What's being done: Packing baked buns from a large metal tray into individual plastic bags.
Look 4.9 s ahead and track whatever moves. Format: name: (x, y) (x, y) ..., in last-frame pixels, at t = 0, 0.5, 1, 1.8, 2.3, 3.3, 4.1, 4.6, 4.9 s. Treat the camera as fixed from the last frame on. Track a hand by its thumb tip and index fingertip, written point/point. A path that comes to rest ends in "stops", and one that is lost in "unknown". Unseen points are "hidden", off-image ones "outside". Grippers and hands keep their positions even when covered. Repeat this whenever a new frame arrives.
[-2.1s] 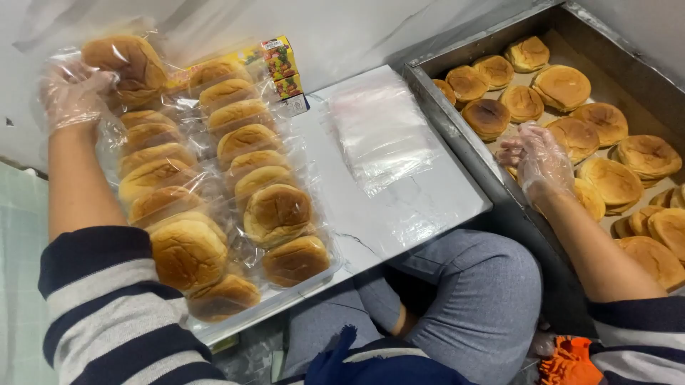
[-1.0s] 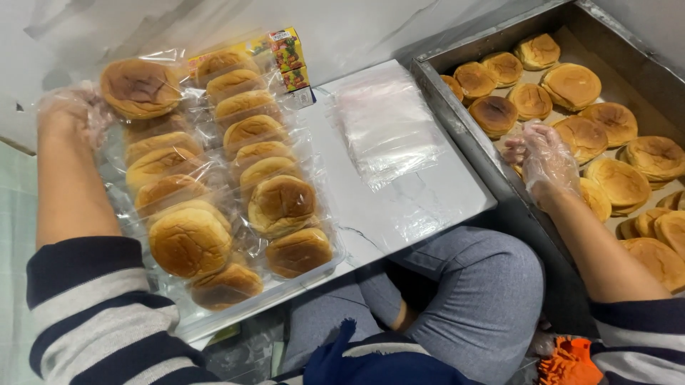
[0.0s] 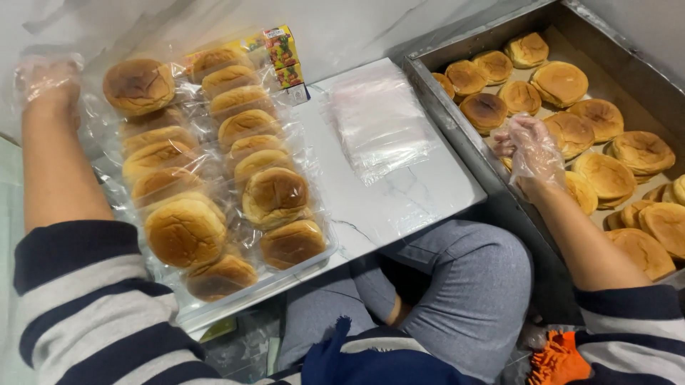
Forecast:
bagged dark-topped bun: (138, 86) (138, 86) (131, 94) (156, 111) stops
left hand: (66, 101)/(72, 72) (92, 89)/(87, 94) (65, 83)/(66, 79) (120, 52)/(80, 26) (360, 191)/(349, 157) (368, 118)/(333, 109) unknown
right hand: (517, 127)/(514, 119) (519, 131)/(515, 125) (514, 126)/(511, 121) (507, 127)/(506, 120) (499, 123)/(503, 117) (486, 130)/(496, 124) stops

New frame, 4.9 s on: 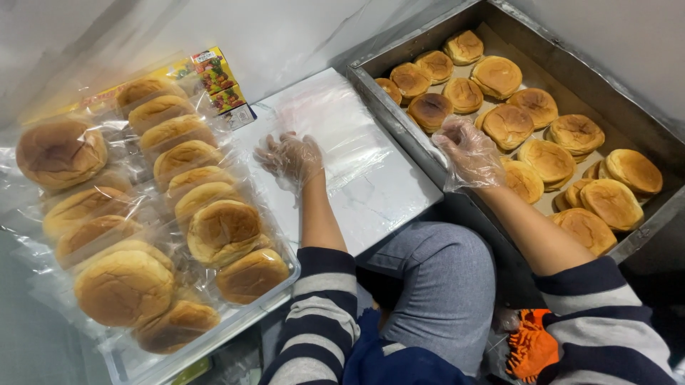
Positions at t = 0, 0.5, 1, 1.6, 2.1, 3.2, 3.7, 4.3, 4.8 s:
clear plastic bag: (333, 133) (332, 131) (318, 108) (409, 132) (435, 117) (414, 131) (421, 136) (418, 162) (417, 166)
left hand: (307, 138)/(295, 139) (294, 133)/(292, 136) (300, 118)/(298, 116) (368, 123)/(367, 123) (368, 126)/(357, 98) (385, 129)/(397, 113) (385, 129)/(399, 116) (385, 129)/(413, 122) (381, 126)/(400, 113)
right hand: (434, 140)/(442, 129) (436, 140)/(444, 131) (435, 140)/(443, 130) (447, 127)/(475, 96) (470, 122)/(472, 116) (466, 121)/(447, 122) (475, 117)/(452, 126) (455, 136)/(423, 132) (453, 130)/(405, 145)

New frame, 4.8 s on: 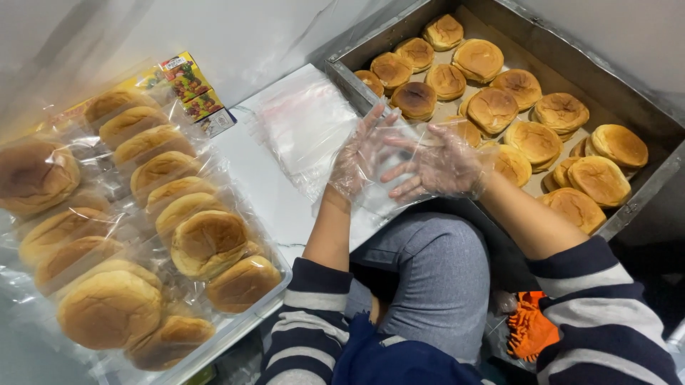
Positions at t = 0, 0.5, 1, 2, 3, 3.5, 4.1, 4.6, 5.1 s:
clear plastic bag: (398, 160) (392, 157) (374, 146) (374, 145) (374, 144) (376, 140) (389, 141) (405, 149) (405, 152)
golden bun: (461, 133) (461, 133) (461, 133) (456, 131) (458, 131) (459, 134) (442, 121) (416, 138) (406, 152)
left hand: (359, 121)/(378, 106) (341, 123)/(358, 125) (325, 129)/(336, 127) (321, 132)/(334, 128) (322, 132)/(332, 128) (322, 131)/(333, 127) (332, 126)/(351, 124) (357, 125)/(385, 125) (366, 127)/(391, 132)
right hand: (432, 121)/(386, 139) (442, 112)/(401, 124) (494, 96)/(491, 99) (449, 133)/(464, 123) (453, 142)/(468, 106) (452, 127)/(464, 117) (460, 117)/(463, 101) (424, 135)/(423, 106) (419, 138)/(427, 133)

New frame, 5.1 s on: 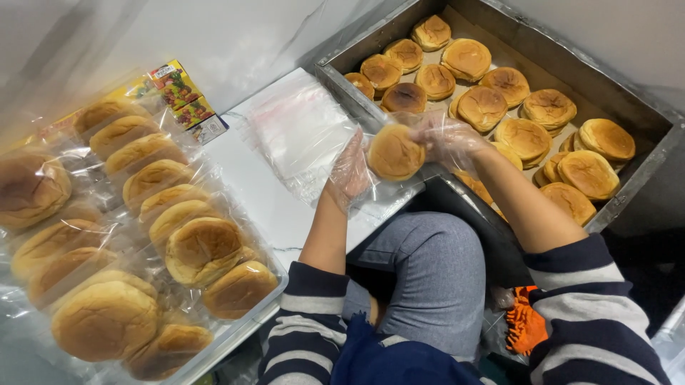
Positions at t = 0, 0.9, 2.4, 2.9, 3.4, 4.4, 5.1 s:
clear plastic bag: (396, 152) (360, 116) (382, 136) (378, 139) (381, 145) (396, 152) (376, 187)
golden bun: (396, 152) (354, 130) (383, 148) (378, 146) (381, 143) (396, 151) (372, 189)
left hand: (356, 128)/(382, 132) (329, 122)/(347, 120) (348, 124)/(353, 127) (341, 123)/(345, 121) (340, 125)/(346, 132) (372, 147)/(375, 143) (351, 198)/(348, 188)
right hand: (409, 137)/(416, 132) (416, 143)/(416, 126) (426, 119)/(435, 114) (414, 129)/(412, 119) (419, 123)/(420, 122) (421, 119)/(421, 121) (431, 101)/(436, 107)

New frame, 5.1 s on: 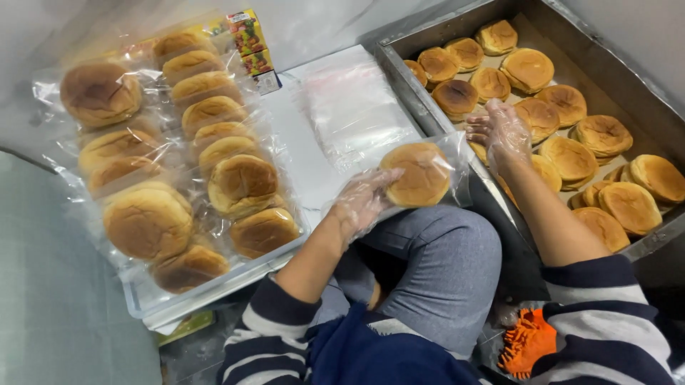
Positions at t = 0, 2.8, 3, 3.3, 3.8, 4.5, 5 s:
clear plastic bag: (421, 173) (199, 71) stops
golden bun: (416, 174) (198, 71) stops
right hand: (494, 98)/(496, 106) (270, 22)/(272, 25) (343, 43)/(345, 41) (435, 85)/(434, 84) (487, 103)/(491, 105) (480, 109)/(482, 111) (478, 112)/(480, 115)

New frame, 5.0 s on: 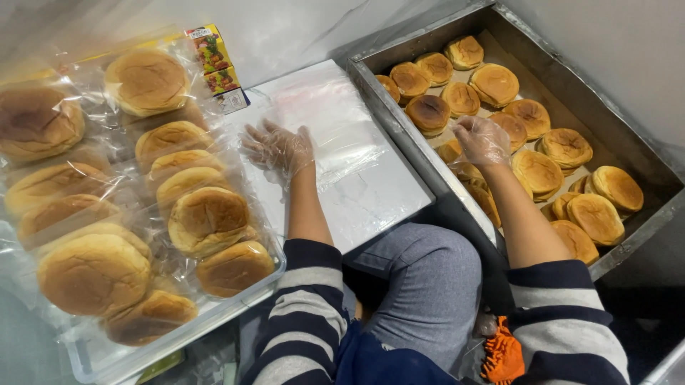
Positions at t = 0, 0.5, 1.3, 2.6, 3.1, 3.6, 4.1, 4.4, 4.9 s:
clear plastic bag: (329, 126) (328, 126) (331, 116) (402, 123) (404, 135) (407, 134) (411, 137) (412, 138) (421, 136)
left hand: (300, 128)/(263, 121) (298, 128)/(271, 123) (305, 104)/(305, 99) (378, 124)/(392, 105) (379, 123)/(392, 109) (387, 132)/(399, 112) (389, 135)/(400, 117) (387, 134)/(399, 117) (383, 122)/(394, 114)

